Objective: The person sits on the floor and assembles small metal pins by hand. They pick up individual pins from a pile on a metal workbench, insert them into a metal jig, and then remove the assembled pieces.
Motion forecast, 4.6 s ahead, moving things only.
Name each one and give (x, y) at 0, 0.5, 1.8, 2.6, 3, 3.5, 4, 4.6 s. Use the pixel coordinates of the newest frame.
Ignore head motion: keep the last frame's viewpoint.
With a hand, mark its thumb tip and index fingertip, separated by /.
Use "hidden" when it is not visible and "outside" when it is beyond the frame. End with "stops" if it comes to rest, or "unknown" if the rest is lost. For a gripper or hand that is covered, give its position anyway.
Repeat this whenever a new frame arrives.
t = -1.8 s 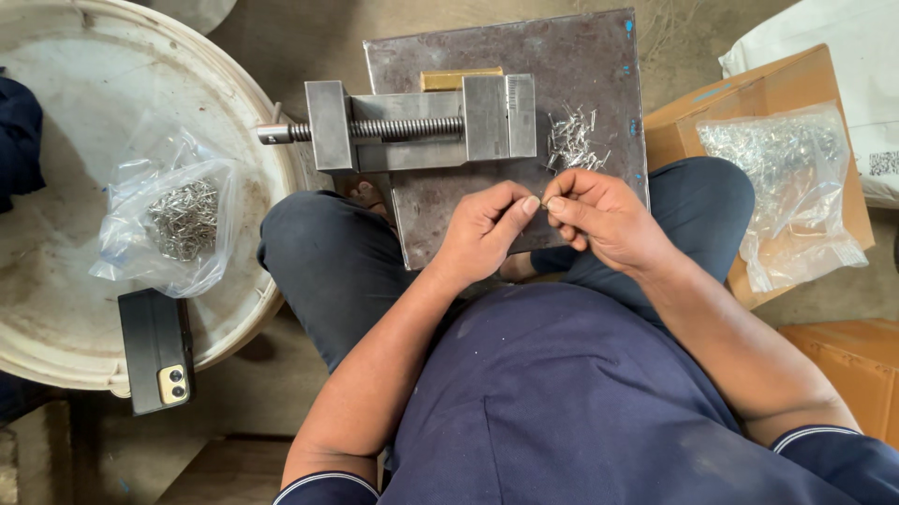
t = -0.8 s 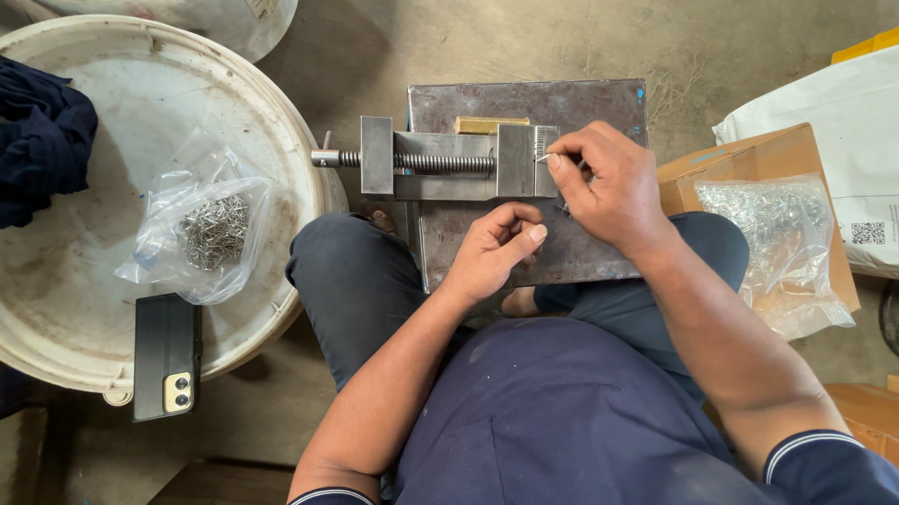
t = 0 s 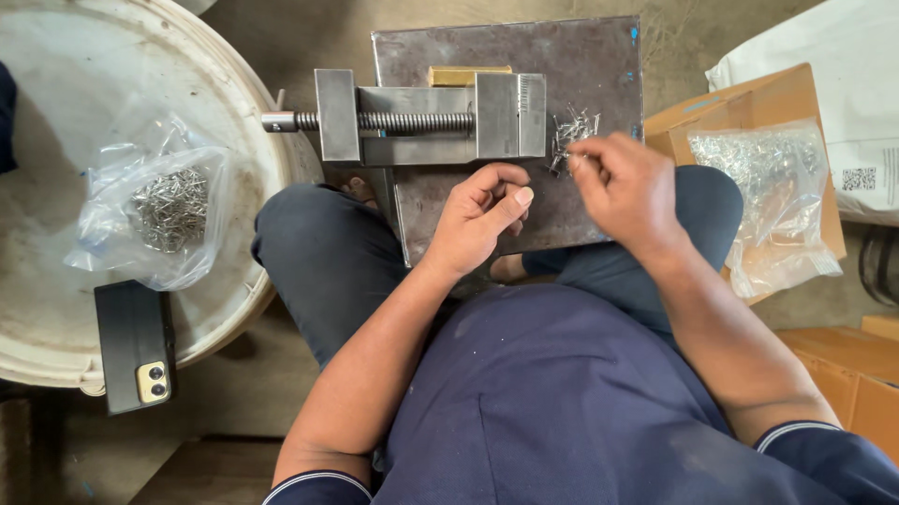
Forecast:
left hand: (525, 197)/(528, 185) (526, 195)/(528, 182) (529, 194)/(532, 184) (534, 199)/(536, 183) (526, 198)/(528, 181) (526, 180)/(525, 171) (510, 184)/(512, 177) (537, 199)/(536, 185)
right hand: (571, 155)/(573, 146) (556, 174)/(567, 174) (546, 110)/(549, 104) (544, 111)/(541, 99) (626, 155)/(627, 142) (591, 175)/(597, 166) (594, 177)/(595, 167) (585, 180)/(590, 174)

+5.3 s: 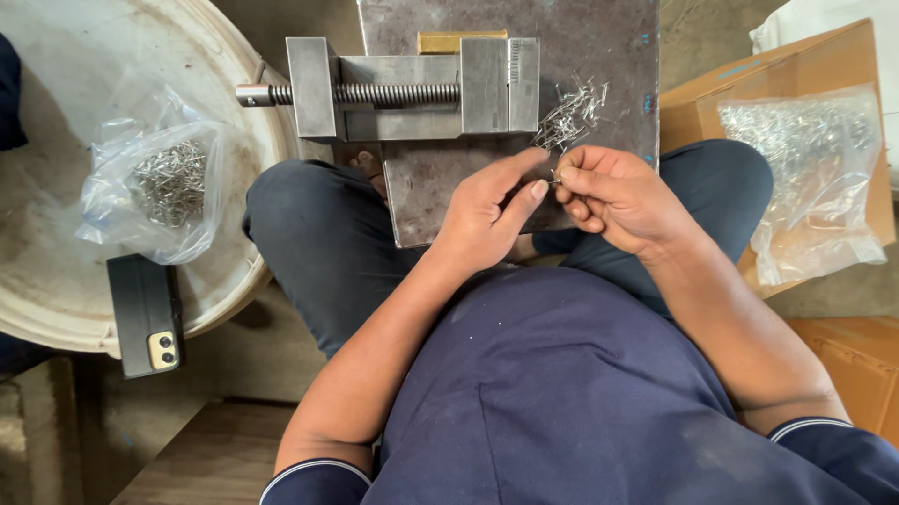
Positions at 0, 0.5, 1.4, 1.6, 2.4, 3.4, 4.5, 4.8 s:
small metal pin: (555, 177) (546, 179) (531, 186) (526, 187) (508, 74) (514, 187) (505, 117) hidden
left hand: (540, 191)/(539, 157) (541, 192)/(544, 167) (521, 193)/(522, 206) (516, 194)/(518, 208) (504, 183)/(511, 199) (506, 188)/(516, 205) (506, 181)/(511, 171) (503, 180)/(508, 167)
right hand: (572, 170)/(568, 176) (559, 176)/(556, 184) (548, 192)/(541, 176) (539, 182)/(539, 177) (519, 72)/(524, 66) (517, 202)/(519, 182) (521, 121)/(517, 106) (593, 133)/(594, 121)

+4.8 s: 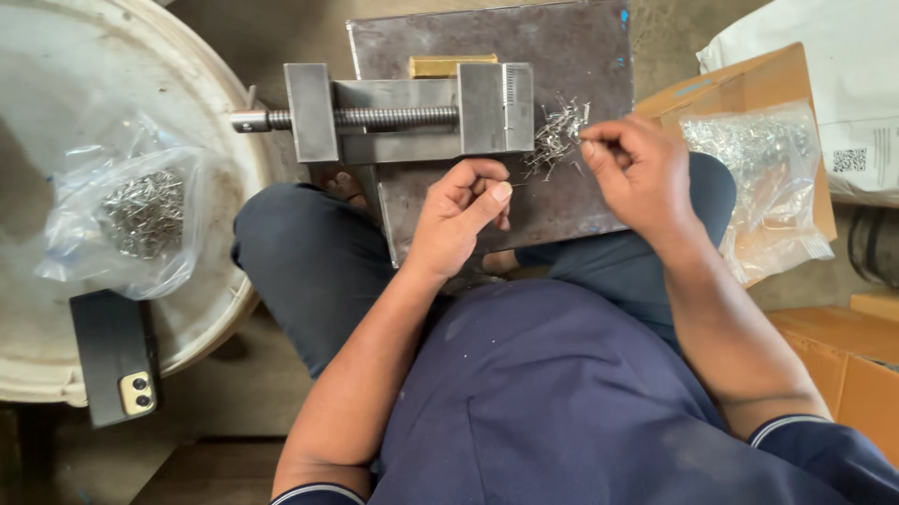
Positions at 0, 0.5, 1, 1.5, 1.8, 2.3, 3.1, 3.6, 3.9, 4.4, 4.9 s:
small metal pin: hidden hidden (526, 185) (542, 162) (519, 131) hidden hidden hidden hidden hidden hidden
small metal pin: hidden hidden hidden hidden hidden hidden (527, 186) (528, 196) (520, 182) (513, 140) hidden
left hand: (502, 192)/(505, 179) (505, 192)/(509, 179) (527, 206)/(530, 201) (511, 195)/(518, 196) (505, 190)/(509, 187) (489, 181)/(495, 178) (524, 201)/(526, 180) (519, 199)/(524, 209) (504, 192)/(514, 203) (510, 193)/(509, 195) (511, 191)/(510, 186)
right hand: (585, 146)/(585, 135) (583, 167)/(584, 159) (538, 188)/(541, 181) (550, 168)/(553, 161) (531, 127)/(534, 120) (541, 178)/(542, 168) (548, 180)/(541, 182) (545, 189)/(538, 190) (536, 183)/(540, 174) (528, 144)/(528, 131) (545, 171)/(552, 160)

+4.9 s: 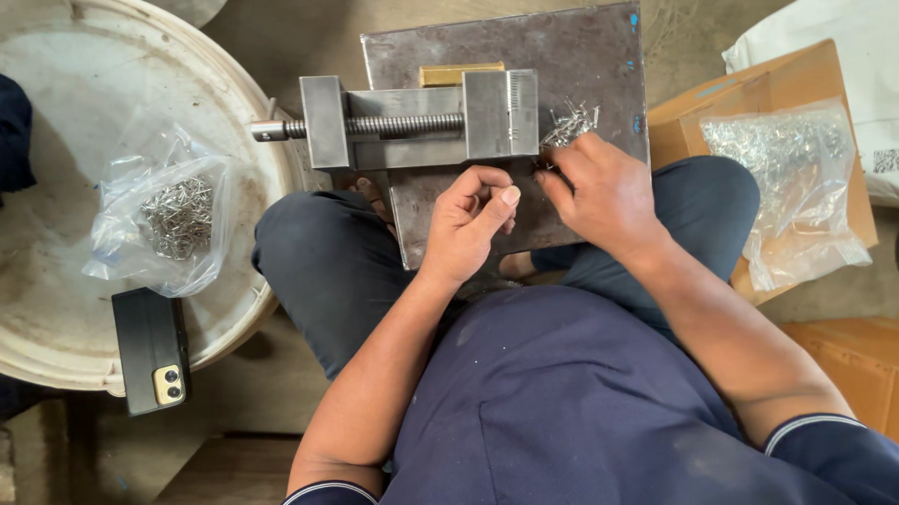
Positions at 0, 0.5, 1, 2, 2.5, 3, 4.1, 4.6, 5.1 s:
small metal pin: hidden hidden (582, 196) (518, 138) (513, 137) (516, 140) hidden hidden hidden
left hand: (511, 193)/(511, 189) (522, 197)/(520, 189) (543, 200)/(540, 181) (523, 201)/(526, 192) (524, 204)/(526, 191) (524, 204)/(527, 190) (518, 200)/(520, 188) (517, 195)/(519, 181) (528, 200)/(527, 187)
right hand: (547, 173)/(553, 162) (605, 162)/(602, 154) (587, 201)/(590, 199) (529, 138)/(536, 133) (524, 140)/(531, 136) (524, 144)/(531, 138) (568, 155)/(572, 148) (541, 176)/(555, 173) (563, 180)/(572, 181)

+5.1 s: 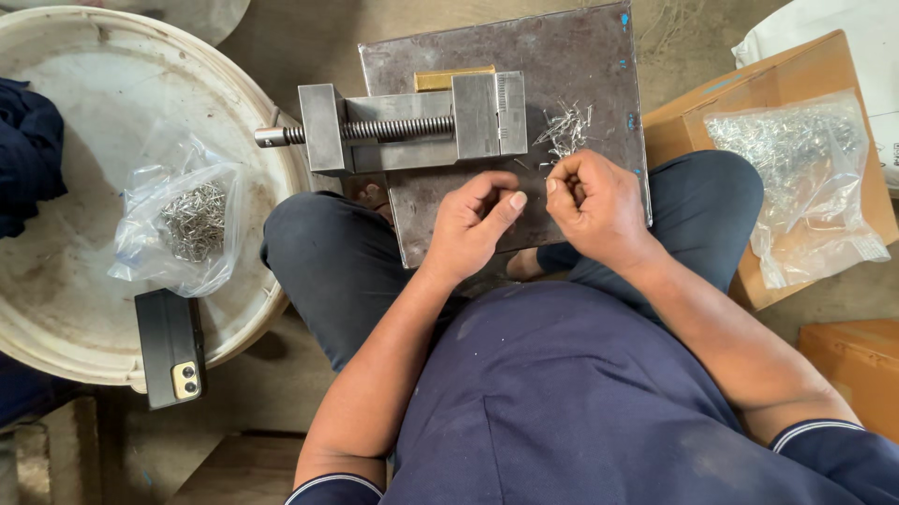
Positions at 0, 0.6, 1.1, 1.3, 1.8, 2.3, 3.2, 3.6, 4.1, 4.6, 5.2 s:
small metal pin: (549, 180) (538, 196) (522, 196) (514, 183) (495, 141) hidden hidden hidden hidden hidden hidden
small metal pin: hidden hidden hidden hidden hidden hidden (523, 185) (525, 179) (503, 146) hidden hidden
left hand: (520, 199)/(519, 186) (536, 211)/(543, 189) (518, 206)/(520, 200) (513, 203)/(512, 188) (502, 192)/(504, 183) (499, 189)/(503, 181) (528, 211)/(528, 199) (520, 202)/(522, 197) (515, 202)/(517, 194) (515, 199)/(515, 192) (513, 197)/(515, 186)
right hand: (554, 179)/(563, 179) (546, 196)/(539, 203) (538, 196)/(527, 192) (527, 182)/(527, 175) (505, 145)/(505, 136) (539, 156)/(542, 150) (535, 180)/(533, 175) (536, 177)/(538, 170) (518, 144)/(519, 140) (527, 143)/(524, 130) (544, 173)/(550, 167)

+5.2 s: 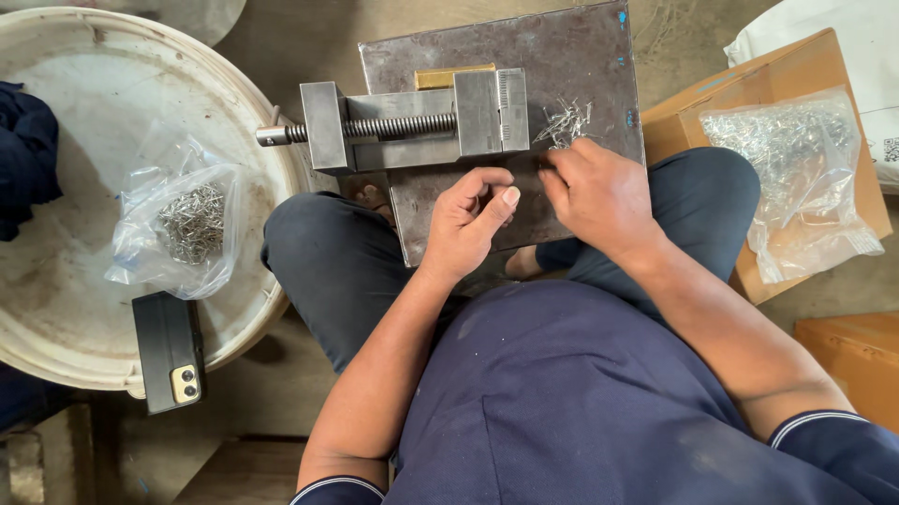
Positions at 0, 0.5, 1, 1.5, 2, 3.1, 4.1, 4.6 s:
left hand: (513, 195)/(514, 184) (514, 195)/(515, 183) (508, 192)/(510, 181) (515, 194)/(514, 178) (510, 194)/(516, 205) (506, 193)/(510, 183) stops
right hand: (543, 171)/(549, 164) (539, 181)/(543, 178) (546, 201)/(545, 191) (538, 197)/(540, 193) (528, 193)/(530, 186) (565, 176)/(567, 167) (566, 172)/(567, 164) (556, 184)/(560, 178)

